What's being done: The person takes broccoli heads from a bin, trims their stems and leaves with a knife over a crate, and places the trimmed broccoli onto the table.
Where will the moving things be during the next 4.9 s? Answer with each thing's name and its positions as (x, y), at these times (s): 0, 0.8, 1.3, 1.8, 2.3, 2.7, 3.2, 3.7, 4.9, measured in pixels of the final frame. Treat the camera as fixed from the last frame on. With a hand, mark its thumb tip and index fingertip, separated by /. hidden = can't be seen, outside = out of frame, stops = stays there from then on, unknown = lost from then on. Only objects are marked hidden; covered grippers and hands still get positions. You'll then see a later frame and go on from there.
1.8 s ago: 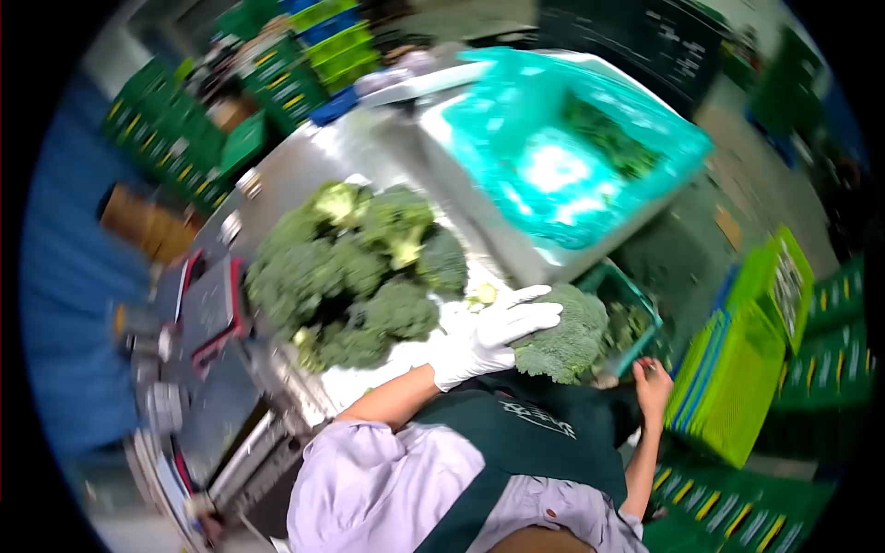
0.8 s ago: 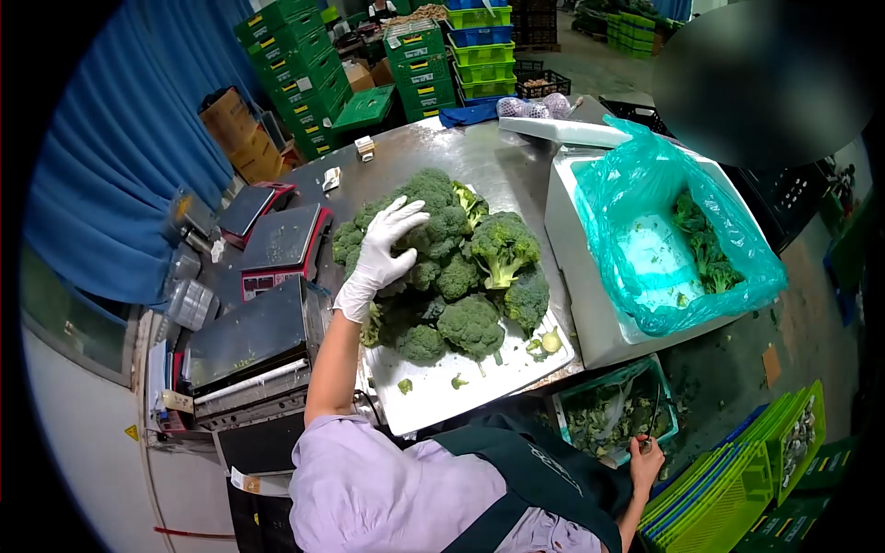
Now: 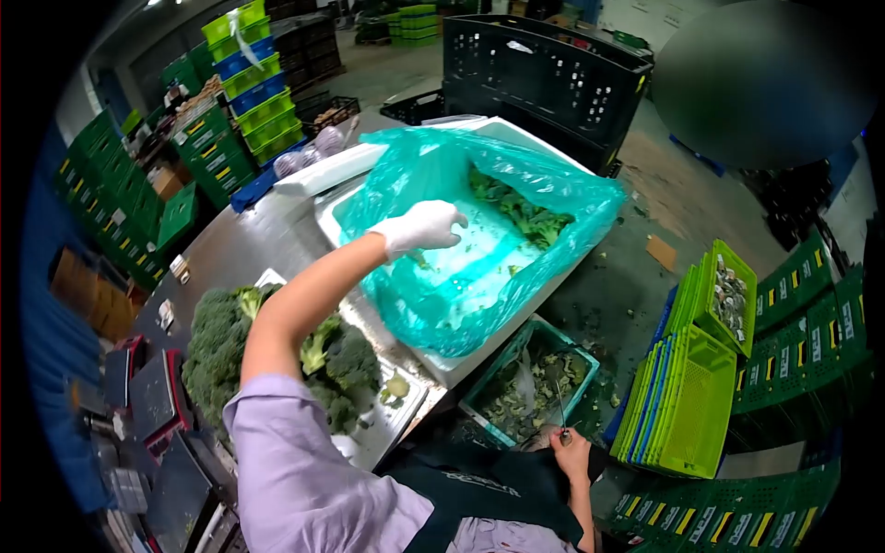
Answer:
broccoli head: (545, 227) (548, 228) (537, 237) (437, 220) (451, 300) (454, 305) (548, 337) (541, 379) (541, 384)
curved knife: (561, 415) (583, 439) (578, 436) (567, 423) (557, 415) (543, 402) (573, 368) (567, 382) (560, 402)
left hand: (452, 239)/(462, 226) (541, 223)/(546, 218) (519, 230)/(526, 214) (418, 197)/(412, 197) (436, 302)/(427, 266) (443, 324)/(456, 252) (528, 375)/(513, 319) (530, 407)/(513, 370) (532, 410)/(523, 382)
right hand: (553, 435)/(558, 435) (565, 461)/(566, 458) (560, 454)/(565, 454) (556, 440)/(564, 440) (542, 432)/(549, 429) (530, 420)/(539, 414) (566, 402)/(579, 397) (582, 390)/(586, 388) (562, 417)/(567, 414)

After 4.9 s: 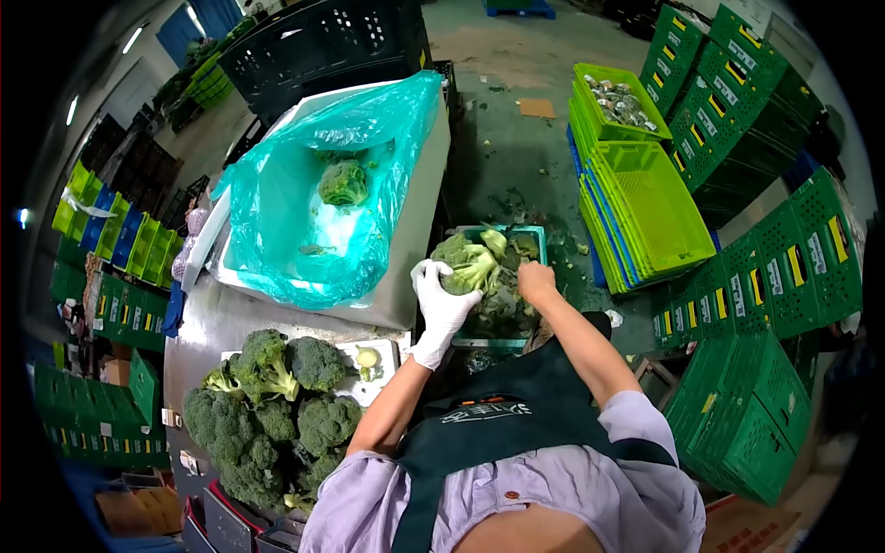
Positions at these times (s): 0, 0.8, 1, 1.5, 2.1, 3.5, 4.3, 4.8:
broccoli head: (465, 264) (467, 260) (461, 266) (460, 275) (462, 287) (460, 312) (455, 297) (471, 288)
curved knife: (509, 272) (530, 278) (520, 276) (517, 278) (513, 303) (535, 295) (553, 268) (492, 262)
left hand: (475, 290)/(446, 274) (472, 297)/(446, 275) (467, 298)/(445, 277) (463, 304)/(443, 281) (463, 319)/(446, 299) (441, 313)/(449, 285) (448, 304)/(441, 283) (480, 313)/(461, 281)
right hand: (521, 282)/(524, 278) (563, 273)/(565, 269) (557, 276)/(556, 268) (553, 275)/(553, 268) (540, 302)/(545, 298) (571, 279)/(571, 276) (548, 274)/(557, 272) (494, 296)/(509, 286)

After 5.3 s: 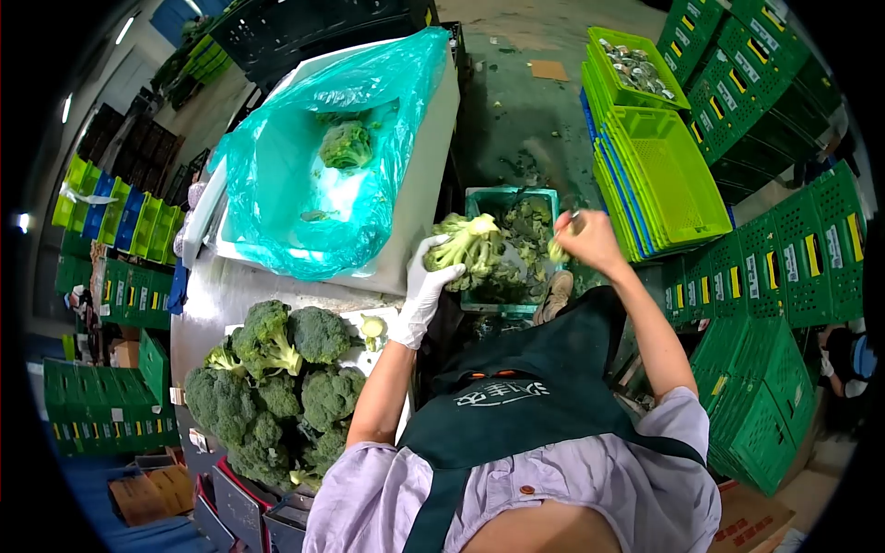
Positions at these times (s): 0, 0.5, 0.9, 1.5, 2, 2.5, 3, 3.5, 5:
broccoli head: (465, 249) (475, 249) (474, 252) (469, 252) (472, 257) (480, 257) (475, 266) (475, 274) (474, 253)
curved knife: (571, 221) (581, 209) (541, 247) (528, 267) (523, 262) (528, 252) (541, 228) (523, 265) (522, 264)
left hand: (463, 266)/(453, 242) (443, 250)/(475, 238) (447, 261)/(467, 245) (455, 280)/(452, 244) (447, 271)/(461, 249) (459, 273)/(462, 248) (438, 274)/(465, 255) (444, 280)/(473, 261) (487, 280)/(459, 267)
right hand: (557, 232)/(558, 227) (564, 234)/(569, 230) (562, 264)/(564, 247) (537, 282)/(543, 270) (540, 283)/(542, 267) (543, 272)/(547, 261) (552, 262)/(560, 250) (562, 278)/(557, 260) (513, 287)/(528, 279)

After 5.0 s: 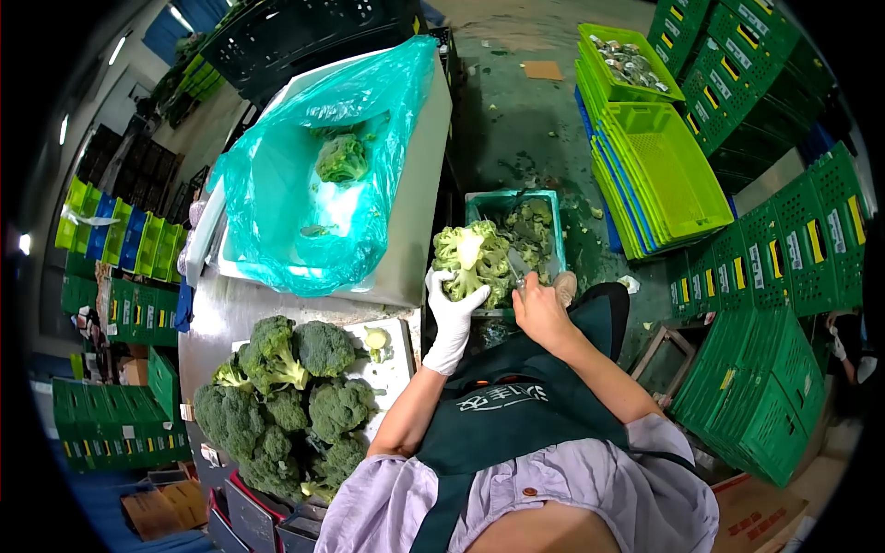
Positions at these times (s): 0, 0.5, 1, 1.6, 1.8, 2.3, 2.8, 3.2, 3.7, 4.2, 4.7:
broccoli head: (472, 261) (456, 258) (461, 263) (452, 266) (455, 264) (471, 269) (484, 267) (511, 261) (509, 283) (457, 306) (446, 325)
curved knife: (520, 270) (511, 247) (518, 261) (538, 243) (532, 247) (544, 261) (524, 230) (541, 225) (535, 214) (464, 236) (461, 266)
left hand: (486, 288)/(457, 277) (449, 286)/(442, 245) (448, 293)/(445, 247) (430, 295)/(438, 252) (431, 289)/(443, 250) (459, 288)/(456, 272) (486, 301)/(478, 279) (447, 291)/(426, 261) (495, 316)/(475, 264) (451, 330)/(417, 304) (421, 365)/(404, 331)
right hand: (512, 293)/(527, 285) (523, 284)/(533, 272) (540, 287)/(543, 275) (546, 275)/(555, 262) (546, 280)/(555, 267) (548, 285)/(557, 271) (505, 269)/(515, 267) (539, 263)/(532, 262) (537, 263)/(521, 250) (478, 282)/(466, 275) (483, 314)/(465, 306)

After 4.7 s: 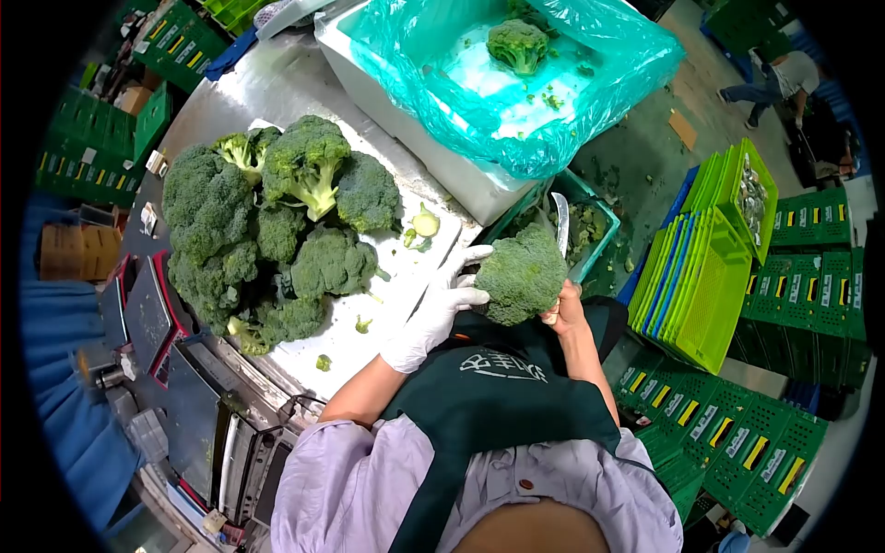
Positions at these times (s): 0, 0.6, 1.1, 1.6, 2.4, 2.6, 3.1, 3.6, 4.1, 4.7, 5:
broccoli head: (520, 274) (514, 277) (516, 270) (532, 275) (550, 294) (553, 293) (557, 290) (567, 283) (565, 280) (544, 295) (549, 293)
curved knife: (563, 232) (564, 243) (578, 243) (596, 250) (618, 267) (620, 267) (624, 264) (635, 263) (639, 263) (620, 263) (624, 278)
left hand: (486, 299)/(489, 251) (468, 282)/(484, 250) (501, 281)/(490, 251) (520, 291)/(509, 259) (536, 293)/(529, 275) (535, 291)/(528, 273) (536, 286)/(532, 267) (539, 295)/(534, 257) (531, 294)/(529, 258) (552, 304)/(533, 266) (548, 306)/(536, 263)
right hand: (545, 287)/(536, 267) (545, 295)/(543, 276) (554, 282)/(552, 266) (558, 286)/(566, 270) (584, 289)/(583, 287) (588, 289)/(584, 288) (591, 287)/(588, 283) (600, 294)/(600, 274) (595, 296)/(600, 276) (582, 293)/(589, 273) (583, 294)/(591, 274)

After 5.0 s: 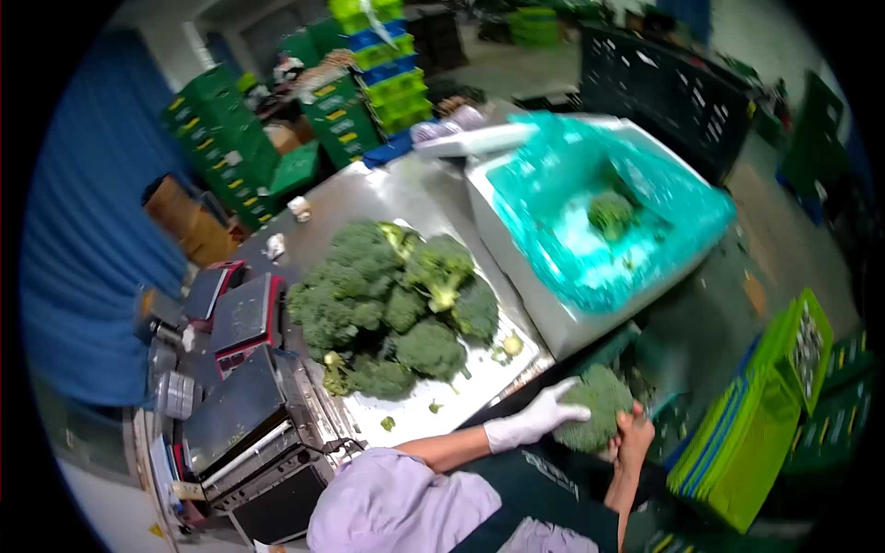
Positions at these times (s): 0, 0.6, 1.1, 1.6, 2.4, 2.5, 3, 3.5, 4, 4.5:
broccoli head: (592, 408) (598, 405) (594, 386) (592, 389) (591, 384) (587, 384) (592, 390) stops
curved knife: (655, 405) (667, 390) (604, 434) (611, 439) (623, 445) (635, 449) (602, 442) (624, 449) (625, 425) (601, 439)
left hand: (588, 412)/(587, 383) (592, 409)/(595, 384) (587, 396)/(583, 361) (586, 398)/(580, 370) (585, 394)/(578, 364) (583, 394)/(577, 366) (581, 399)/(579, 372) (582, 403)/(580, 367) (585, 416)/(581, 364) (585, 416)/(584, 367)
right hand: (619, 413)/(630, 401) (624, 413)/(635, 403) (599, 459)/(606, 451) (605, 454)/(616, 455) (612, 455)/(620, 459) (620, 455)/(628, 460) (598, 463)/(604, 466) (613, 460)/(620, 462) (601, 446)/(614, 446) (600, 461)/(611, 458)

